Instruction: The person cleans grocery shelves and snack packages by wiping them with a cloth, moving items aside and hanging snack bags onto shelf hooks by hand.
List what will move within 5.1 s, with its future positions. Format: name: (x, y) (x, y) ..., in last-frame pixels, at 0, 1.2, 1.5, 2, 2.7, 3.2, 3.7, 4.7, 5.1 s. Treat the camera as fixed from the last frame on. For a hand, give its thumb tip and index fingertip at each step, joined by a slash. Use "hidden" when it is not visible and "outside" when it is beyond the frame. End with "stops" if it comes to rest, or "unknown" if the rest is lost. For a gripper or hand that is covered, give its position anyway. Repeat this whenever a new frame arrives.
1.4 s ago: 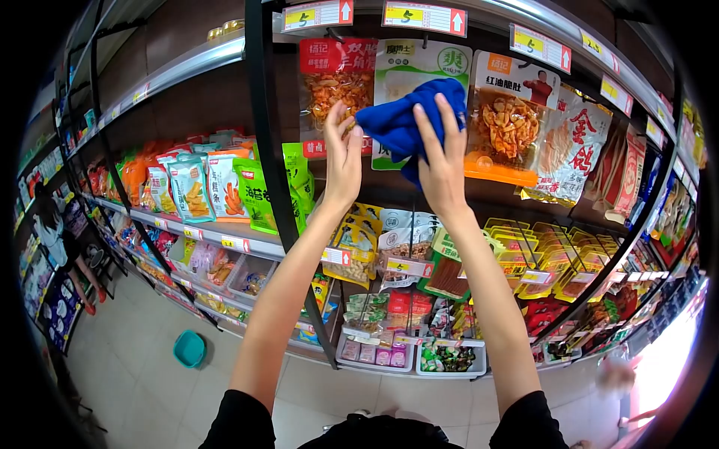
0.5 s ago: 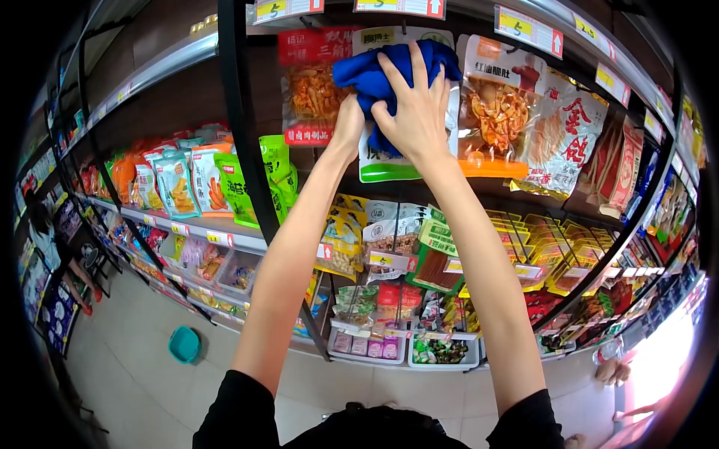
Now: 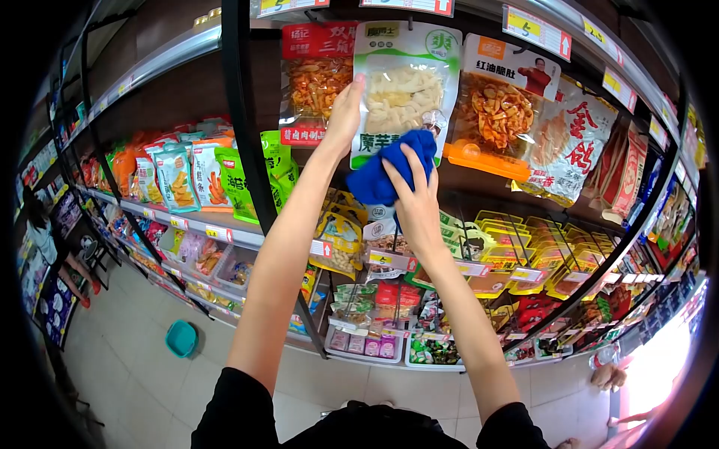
blue cloth: (388, 168) (353, 75) (308, 60) (299, 82) (303, 103) (327, 192) (443, 234) (506, 93) (510, 92)
red snack pouch: (317, 84) (320, 86) (308, 92) (322, 89) (318, 69) (324, 89) (316, 84) stops
left hand: (359, 76)/(368, 78) (327, 112)/(302, 105) (305, 112)/(301, 92) (284, 132)/(294, 107) (272, 116)/(310, 101) (285, 113)/(300, 103) (400, 186)/(412, 154) (469, 135)/(470, 97) (461, 133)/(468, 95)
right hand: (406, 197)/(388, 162) (378, 90)/(359, 44) (328, 72)/(311, 24) (297, 97)/(300, 58) (313, 131)/(301, 87) (350, 215)/(327, 173) (451, 252)/(447, 224) (516, 104)/(516, 66) (511, 104)/(517, 67)

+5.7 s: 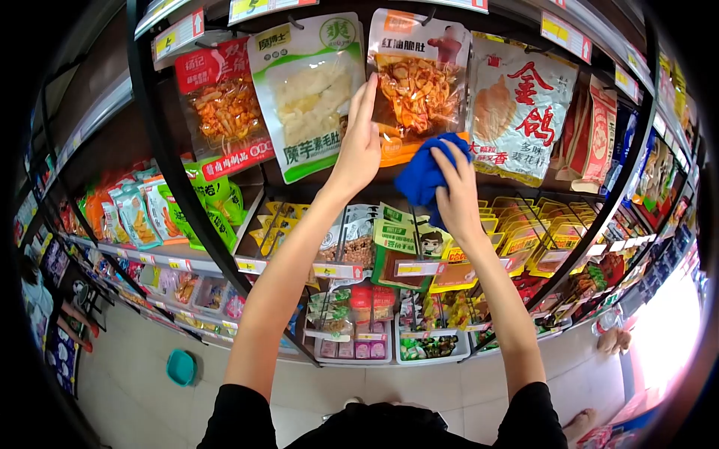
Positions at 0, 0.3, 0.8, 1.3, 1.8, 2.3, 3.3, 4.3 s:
blue cloth: (430, 174) (434, 71) (410, 103) (479, 179) (570, 143) (547, 81) (507, 145) (522, 139)
left hand: (374, 126)/(376, 76) (373, 130)/(381, 81) (380, 137)/(378, 91) (399, 127)/(391, 86) (512, 146)/(520, 103) (495, 143)/(481, 104) (473, 131)/(481, 94) (463, 121)/(475, 83)
right hand: (446, 186)/(434, 150) (439, 77)/(455, 29) (418, 121)/(416, 80) (495, 200)/(489, 160) (568, 159)/(583, 123) (542, 93)/(559, 60) (508, 165)/(513, 131) (515, 156)/(533, 122)

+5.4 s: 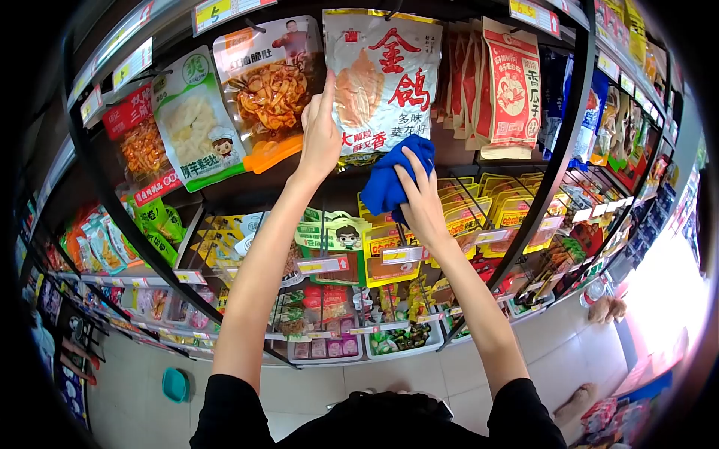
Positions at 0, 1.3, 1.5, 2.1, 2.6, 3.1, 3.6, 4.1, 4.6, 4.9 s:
blue cloth: (393, 180) (514, 101) (517, 142) (522, 115) (605, 115) (581, 144) (613, 81) (586, 106) (604, 85) (595, 53)
left hand: (332, 116)/(333, 72) (498, 131)/(474, 83) (501, 128)/(475, 80) (494, 125)/(472, 94) (592, 132)/(605, 101) (565, 162)/(571, 135) (600, 96)/(603, 67) (567, 111)/(566, 96) (585, 95)/(578, 70) (578, 43)/(581, 33)
right hand: (407, 199)/(396, 167) (508, 116)/(520, 82) (513, 162)/(521, 133) (513, 138)/(530, 102) (595, 124)/(611, 97) (562, 157)/(572, 140) (593, 94)/(600, 73) (569, 127)/(576, 105) (590, 103)/(594, 83) (587, 66)/(590, 44)

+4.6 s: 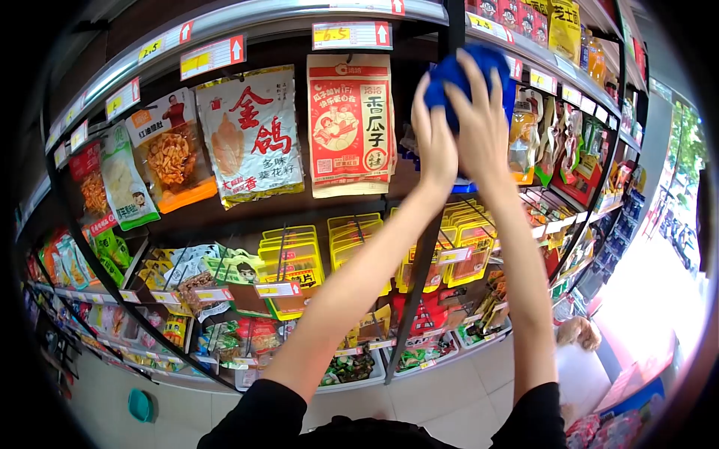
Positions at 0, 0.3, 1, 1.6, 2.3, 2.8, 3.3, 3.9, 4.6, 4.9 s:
blue cloth: (466, 84) (457, 49) (449, 217) (452, 149) (425, 277) (405, 277) (370, 283) (374, 277) (332, 291) (283, 281)
left hand: (436, 105)/(430, 78) (431, 44)/(441, 31) (426, 234)/(438, 205) (447, 160)/(458, 132) (414, 293)/(416, 271) (392, 300)/(396, 279) (349, 299)/(351, 275) (357, 296)/(350, 269) (297, 300)/(297, 271) (260, 295)/(250, 273)
right hand: (448, 112)/(448, 86) (444, 68)/(443, 40) (438, 240)/(441, 208) (434, 164)/(462, 129) (417, 291)/(422, 274) (395, 289)/(404, 270) (354, 289)/(361, 269) (366, 295)/(364, 269) (313, 297)/(330, 277) (275, 301)/(272, 284)

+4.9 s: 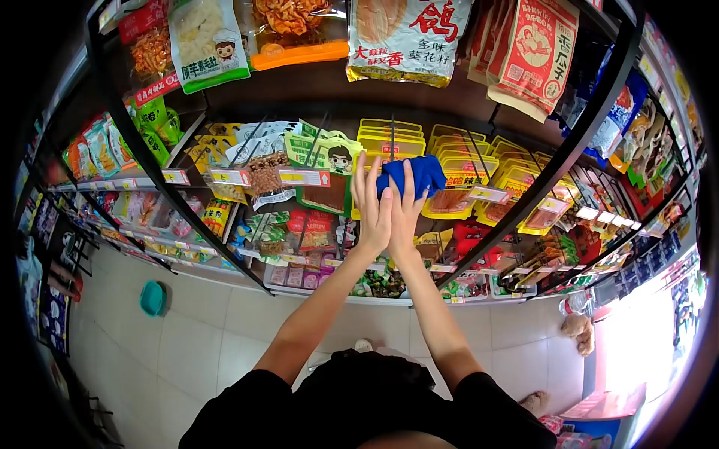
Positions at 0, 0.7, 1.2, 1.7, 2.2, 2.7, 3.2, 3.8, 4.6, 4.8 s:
blue cloth: (410, 177) (399, 195) (391, 231) (298, 168) (288, 174) (325, 182) (329, 194) (221, 175) (268, 129) (268, 136)
left hand: (385, 187)/(371, 158) (372, 182)/(375, 164) (336, 213)/(345, 197) (276, 188)/(273, 159) (274, 182)/(267, 158) (304, 201)/(298, 168) (309, 221)/(305, 184) (213, 200)/(206, 174) (253, 122)/(259, 99) (249, 132)/(259, 106)
right hand: (386, 198)/(390, 177) (383, 202)/(378, 177) (388, 244)/(403, 215) (282, 189)/(283, 167) (282, 194)/(275, 170) (305, 197)/(314, 171) (322, 207)/(327, 182) (225, 195)/(213, 170) (262, 123)/(266, 98) (264, 125)/(271, 106)

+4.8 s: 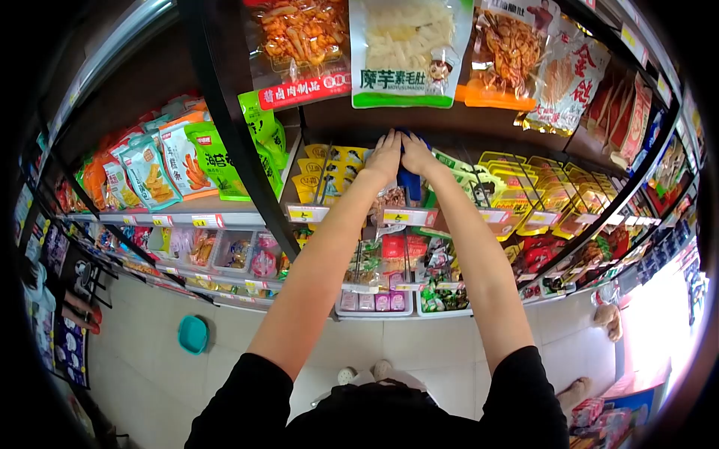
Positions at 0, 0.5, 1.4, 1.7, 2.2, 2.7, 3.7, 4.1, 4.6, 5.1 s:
blue cloth: (407, 166) (408, 172) (332, 165) (330, 166) (329, 180) (347, 171) (472, 170) (479, 181) (529, 176) (521, 170)
left hand: (389, 160)/(396, 131) (392, 172)/(400, 144) (317, 160)/(315, 138) (315, 166)/(317, 145) (305, 184)/(311, 170) (319, 178)/(332, 144) (462, 182)/(469, 159) (470, 199)/(478, 174) (518, 182)/(524, 156) (518, 180)/(520, 154)
right hand: (400, 153)/(400, 131) (407, 165)/(401, 143) (324, 153)/(322, 133) (331, 160)/(324, 143) (330, 173)/(315, 160) (359, 162)/(338, 141) (478, 171)/(468, 157) (492, 190)/(477, 169) (530, 168)/(524, 149) (521, 171)/(516, 149)

